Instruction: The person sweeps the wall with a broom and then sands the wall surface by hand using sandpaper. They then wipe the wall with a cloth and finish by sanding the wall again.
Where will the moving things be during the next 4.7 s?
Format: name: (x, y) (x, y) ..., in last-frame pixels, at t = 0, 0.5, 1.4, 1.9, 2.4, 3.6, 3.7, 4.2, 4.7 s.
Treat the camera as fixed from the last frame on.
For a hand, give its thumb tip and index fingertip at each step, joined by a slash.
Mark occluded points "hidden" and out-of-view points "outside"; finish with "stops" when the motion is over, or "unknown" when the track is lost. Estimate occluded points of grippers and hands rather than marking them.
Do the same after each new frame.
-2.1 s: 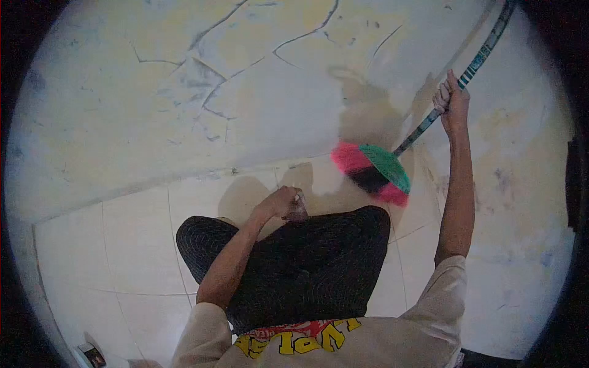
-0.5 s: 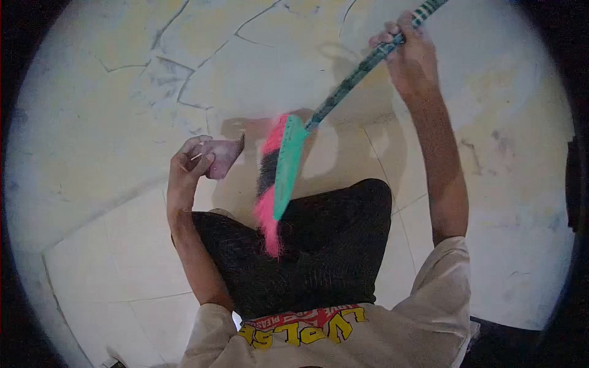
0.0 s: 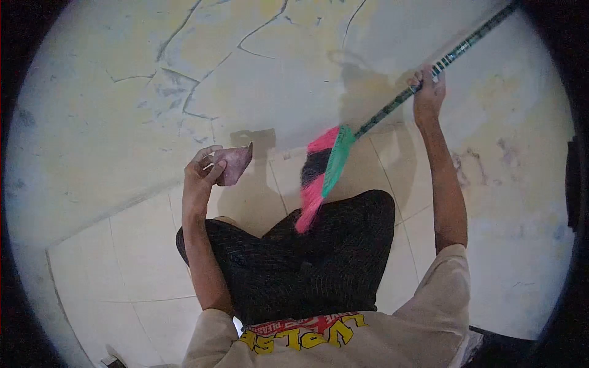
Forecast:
pink and green broom: (358, 134) (353, 139) (373, 125) (388, 120) (382, 102) (375, 105) (386, 117) (381, 108) (382, 103)
purple sandpaper with pale backing: (234, 164) (230, 166) (231, 166) (230, 167) (226, 164) (218, 165) (221, 167) stops
left hand: (225, 158)/(222, 147) (222, 159)/(222, 147) (224, 161)/(222, 148) (222, 161)/(218, 150) (219, 158)/(214, 148) (214, 160)/(208, 150) (216, 162)/(210, 151) (213, 164)/(208, 154) (213, 166)/(207, 155)
right hand: (426, 65)/(425, 65) (432, 71)/(432, 72) (451, 79)/(454, 82) (451, 82)/(453, 84) (446, 78)/(449, 80) (436, 86)/(439, 88) stops

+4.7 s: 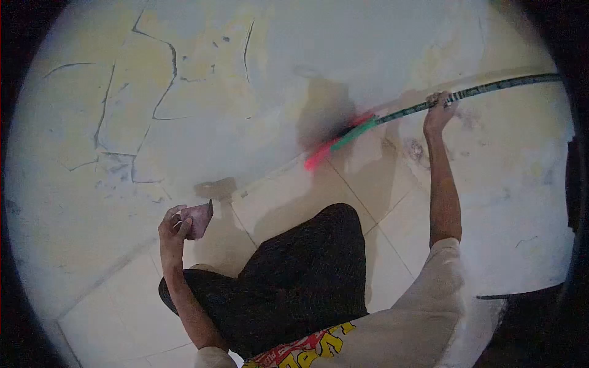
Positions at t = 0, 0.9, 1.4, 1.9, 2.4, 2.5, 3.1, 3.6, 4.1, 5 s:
pink and green broom: (382, 120) (401, 149) (399, 163) (399, 170) (405, 153) stops
purple sandpaper with pale backing: (198, 220) (200, 224) (199, 235) (192, 238) (213, 227) (219, 224) (268, 211) (264, 215) (263, 212) (207, 169)
left hand: (191, 217)/(186, 205) (194, 221)/(189, 209) (192, 230)/(185, 216) (187, 236)/(182, 224) (205, 227)/(199, 215) (212, 223)/(208, 210) (247, 218)/(237, 196) (251, 218)/(247, 204) (255, 213)/(251, 207) (207, 183)/(203, 160)
right hand: (445, 88)/(445, 93) (453, 87)/(450, 100) (443, 93)/(441, 103) (427, 100)/(435, 101) (301, 194)/(309, 182) (272, 205)/(269, 201) (265, 205)/(264, 203) (268, 206)/(269, 200) (273, 214)/(278, 199) (273, 210)/(279, 191)

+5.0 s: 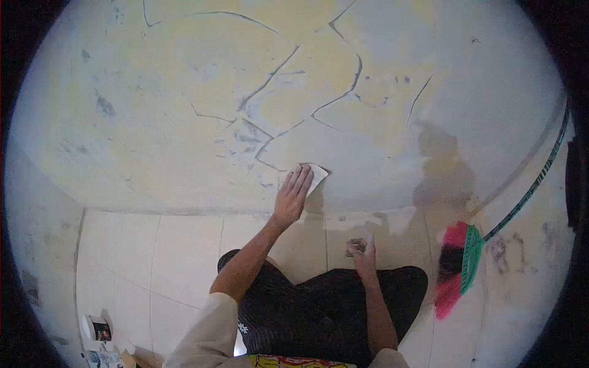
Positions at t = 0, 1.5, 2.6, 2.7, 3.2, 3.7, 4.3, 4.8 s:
purple sandpaper with pale backing: (311, 177) (320, 178) (323, 175) (328, 168) (329, 167) (325, 174) (326, 180) (319, 165)
left hand: (303, 189)/(312, 167) (316, 192)/(318, 168) (321, 188)/(321, 163) (324, 184)/(325, 157) (323, 183)/(325, 156) (319, 188)/(322, 164) (323, 189)/(324, 164) (318, 183)/(313, 159)

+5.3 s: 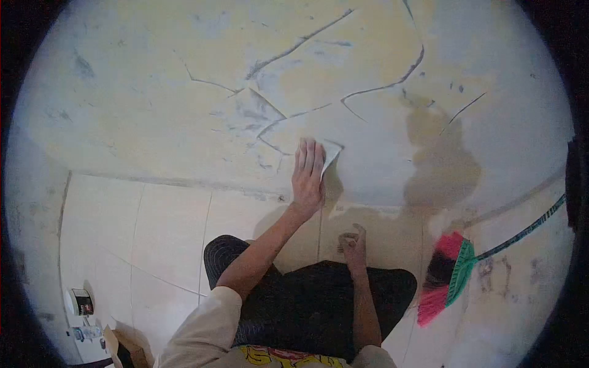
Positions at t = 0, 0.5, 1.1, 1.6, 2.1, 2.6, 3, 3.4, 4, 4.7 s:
purple sandpaper with pale backing: (323, 155) (320, 165) (319, 157) (323, 152) (326, 159) (330, 160) (329, 143) (323, 164) (320, 161) (313, 166)
left hand: (321, 168)/(317, 142) (317, 176)/(315, 149) (315, 173)/(312, 145) (318, 168)/(318, 141) (318, 174)/(321, 145) (325, 169)/(326, 139) (321, 163)/(320, 129) (317, 172)/(318, 144) (314, 175)/(315, 146) (310, 175)/(310, 149)

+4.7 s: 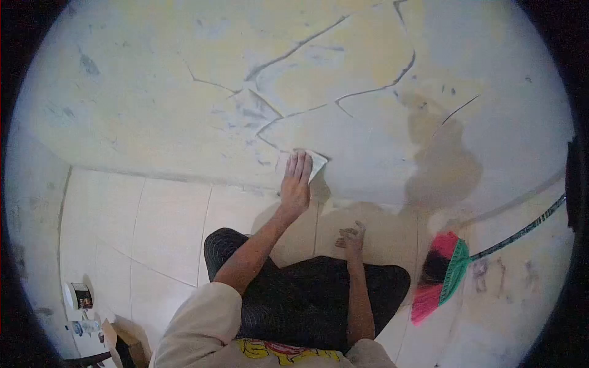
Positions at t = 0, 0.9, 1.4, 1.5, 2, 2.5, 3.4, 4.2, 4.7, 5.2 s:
purple sandpaper with pale backing: (309, 164) (326, 155) (328, 162) (332, 158) (330, 156) (338, 148) (337, 156) (333, 231) (333, 238) (382, 227)
left hand: (306, 172)/(307, 147) (316, 169)/(323, 141) (317, 173)/(325, 147) (321, 173)/(330, 145) (321, 171)/(327, 143) (325, 174)/(331, 144) (327, 174)/(332, 145) (332, 216)/(333, 215) (331, 226)/(334, 221) (332, 227)/(330, 213)
right hand: (339, 228)/(355, 218) (340, 227)/(356, 219) (339, 226)/(356, 218) (339, 225)/(355, 217) (340, 226)/(358, 217) (338, 233)/(355, 224) (335, 229)/(350, 219) (352, 222)/(339, 219) (341, 229)/(333, 224) (384, 221)/(387, 213)

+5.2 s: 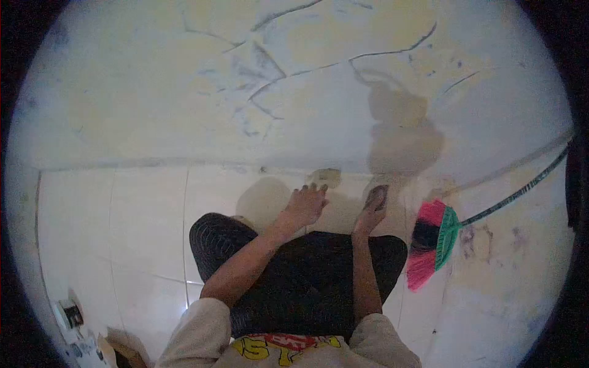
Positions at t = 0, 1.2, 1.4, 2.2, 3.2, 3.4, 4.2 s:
purple sandpaper with pale backing: (376, 197) (364, 152) (382, 133) (365, 142) (381, 132) (374, 140) (383, 132)
right hand: (380, 191)/(380, 183) (347, 154)/(369, 135) (352, 143)/(378, 122) (348, 152)/(365, 133) (373, 145)/(381, 126) (369, 150)/(375, 133) (381, 147)/(382, 127)

